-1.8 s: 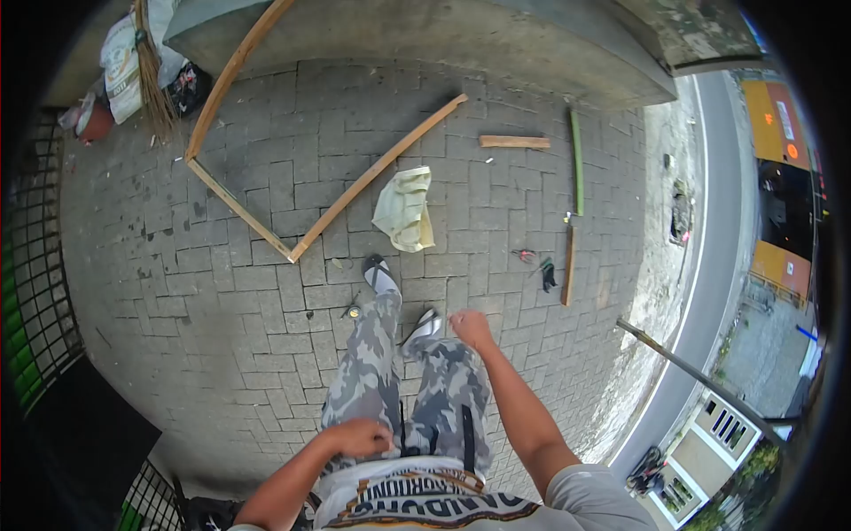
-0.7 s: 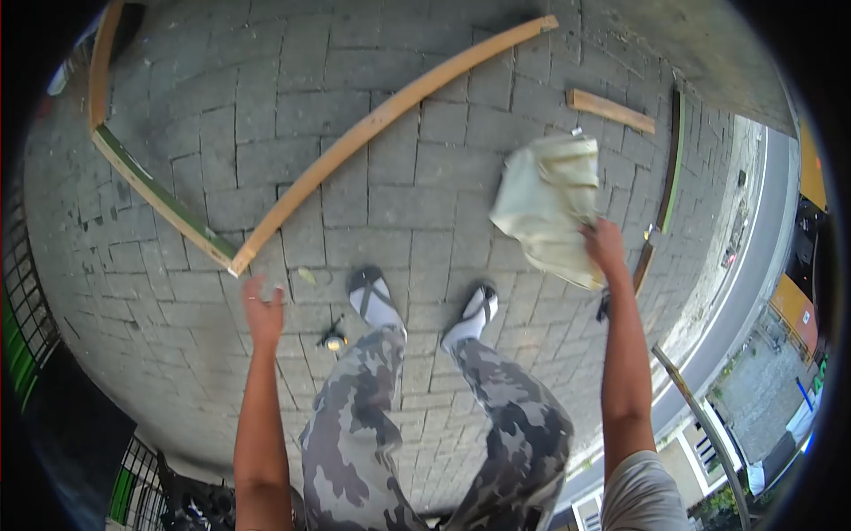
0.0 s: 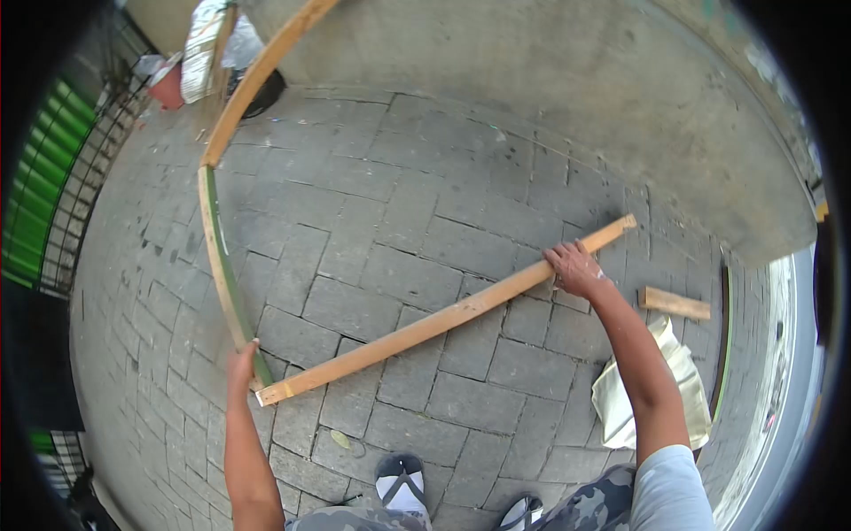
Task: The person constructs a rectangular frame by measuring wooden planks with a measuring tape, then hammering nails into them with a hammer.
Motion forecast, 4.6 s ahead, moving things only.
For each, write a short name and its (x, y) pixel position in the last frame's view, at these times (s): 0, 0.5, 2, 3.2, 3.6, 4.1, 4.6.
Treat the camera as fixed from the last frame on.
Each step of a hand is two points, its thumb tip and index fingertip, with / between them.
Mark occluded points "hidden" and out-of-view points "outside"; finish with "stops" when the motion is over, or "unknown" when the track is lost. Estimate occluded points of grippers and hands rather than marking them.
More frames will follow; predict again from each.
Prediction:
U-shaped wooden frame: (445, 320) (449, 407) (462, 395) (486, 375) stops
left hand: (251, 339)/(249, 346) (246, 435)/(243, 434) (419, 425)/(423, 386) (469, 325)/(489, 303) (374, 173)/(382, 165) unknown
right hand: (557, 269)/(550, 256) (540, 355)/(539, 348) (488, 398)/(479, 374) (637, 473)/(644, 473) (657, 431)/(665, 433) unknown

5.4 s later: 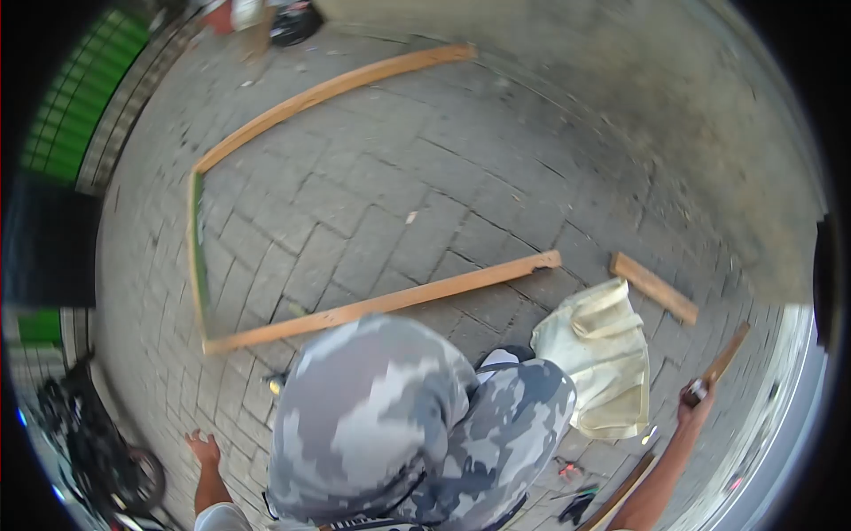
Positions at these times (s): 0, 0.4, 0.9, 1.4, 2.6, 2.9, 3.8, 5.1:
U-shaped wooden frame: (392, 301) (392, 301) (399, 314) (405, 322) (398, 326) (389, 320) (345, 324) (345, 324)
wooden plank with one green side: (721, 362) (684, 208) (474, 155) (479, 152) (490, 174) (491, 181) (483, 167) (483, 167)
black and yellow tape measure: (275, 385) (275, 385) (275, 385) (275, 385) (275, 385) (275, 385) (284, 394) (401, 285)
left hand: (209, 431)/(197, 425) (217, 392)/(207, 392) (233, 343)/(216, 342) (234, 348)/(218, 341) (274, 349)/(272, 331) (275, 344)/(273, 327) (293, 401)/(276, 381) (375, 295)/(380, 278)
right hand: (714, 375)/(704, 377) (642, 331)/(634, 331) (497, 235)/(517, 233) (502, 229)/(522, 226) (499, 237)/(524, 222) (506, 242)/(527, 234) (534, 278)/(540, 258) (390, 313)/(394, 256)

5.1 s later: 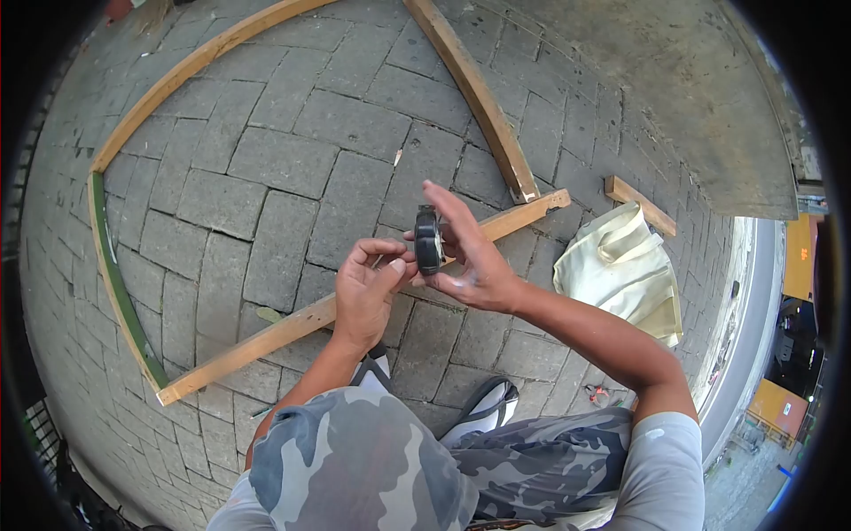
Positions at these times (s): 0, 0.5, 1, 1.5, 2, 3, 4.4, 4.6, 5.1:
black and yellow tape measure: (427, 240) (438, 250) (431, 268) (519, 223) (538, 198) (536, 204) (528, 197) (526, 198) (546, 188)
left hand: (396, 261)/(392, 236) (410, 262)/(409, 240) (402, 260)/(403, 261) (195, 321)/(203, 319) (150, 387)/(157, 386) (156, 385)/(154, 380) (176, 373)/(177, 370) (176, 374)/(177, 370) (169, 373)/(171, 376)
right hand: (423, 282)/(422, 199) (432, 277)/(418, 223) (431, 282)/(422, 249) (515, 235)/(510, 211) (555, 195)/(540, 180) (550, 193)/(540, 186) (545, 189)/(535, 182) stops

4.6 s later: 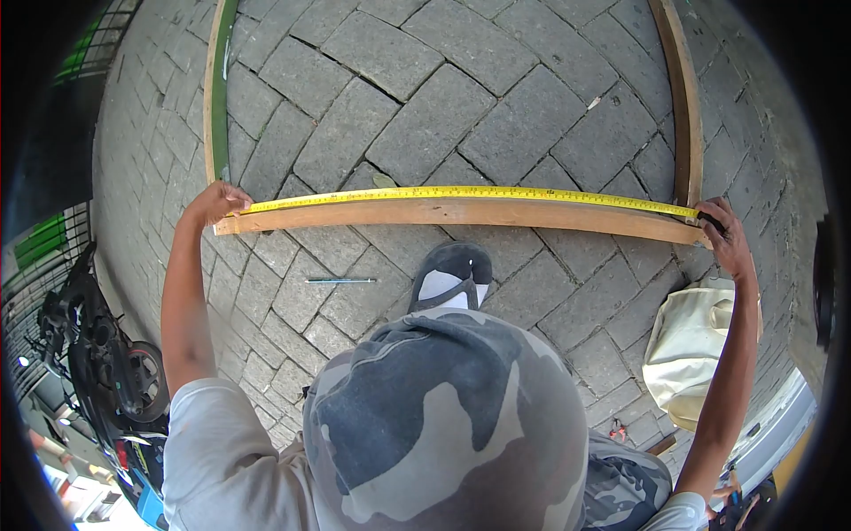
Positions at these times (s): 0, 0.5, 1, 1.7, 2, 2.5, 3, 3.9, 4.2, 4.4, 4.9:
black and yellow tape measure: (710, 223) (710, 223) (699, 215) (697, 217) (698, 220) (698, 219) (704, 222) (675, 207) (675, 207) stops
right hand: (707, 223)/(702, 210) (704, 227)/(696, 206) (699, 224)/(693, 204) (699, 228)/(693, 208) (700, 231)/(693, 211) (700, 232)/(694, 212) (708, 231)/(704, 211) (700, 191)/(707, 190) (683, 178)/(697, 185) (684, 178)/(698, 186) (677, 174)/(692, 184)

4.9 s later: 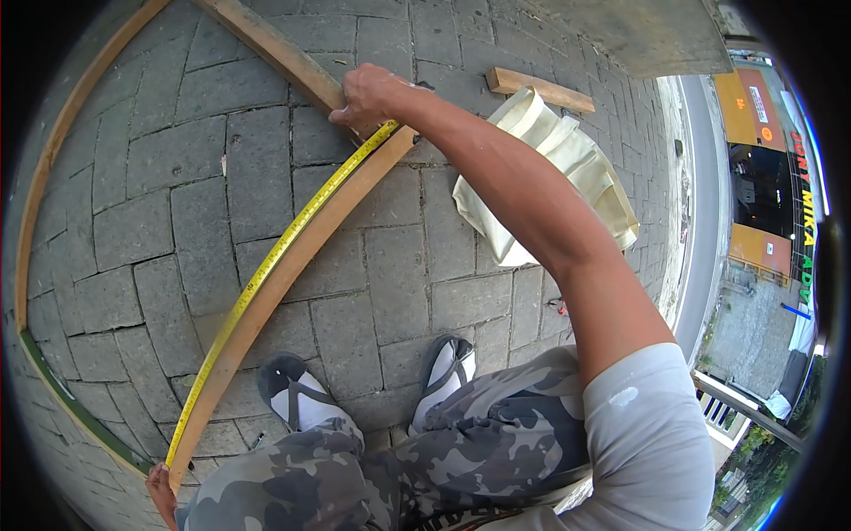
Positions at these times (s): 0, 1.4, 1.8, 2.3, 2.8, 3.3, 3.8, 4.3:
black and yellow tape measure: (404, 115) (407, 113) (406, 108) (409, 108) (409, 108) (407, 109) (360, 139) (357, 139)
right hand: (331, 121)/(360, 104) (364, 108)/(378, 95) (406, 117)/(396, 107) (406, 116)/(398, 107) (403, 119)/(392, 111) (403, 117)/(394, 113) (412, 115)/(401, 110) (413, 114)/(400, 109)

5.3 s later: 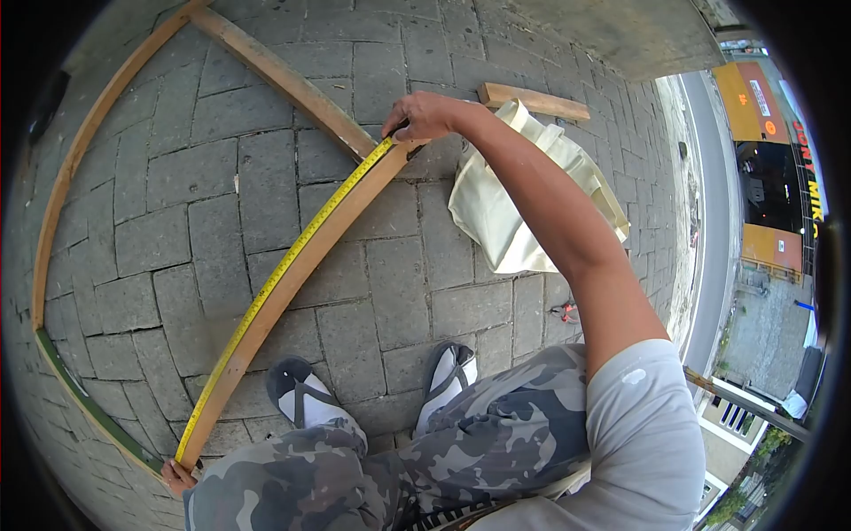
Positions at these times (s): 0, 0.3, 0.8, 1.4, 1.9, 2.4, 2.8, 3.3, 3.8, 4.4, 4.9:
black and yellow tape measure: (399, 129) (398, 130) (398, 130) (391, 138) (390, 139) (390, 140) (390, 141) (400, 131) (456, 208) (401, 258) (383, 271)
right hand: (397, 139)/(384, 134) (395, 139)/(384, 134) (395, 138)/(383, 134) (358, 148)/(376, 133) (353, 153)/(376, 133) (355, 151)/(376, 131) (355, 153)/(376, 131) (408, 151)/(388, 133) (455, 223)/(437, 212) (407, 278)/(391, 268) (391, 284)/(385, 258)

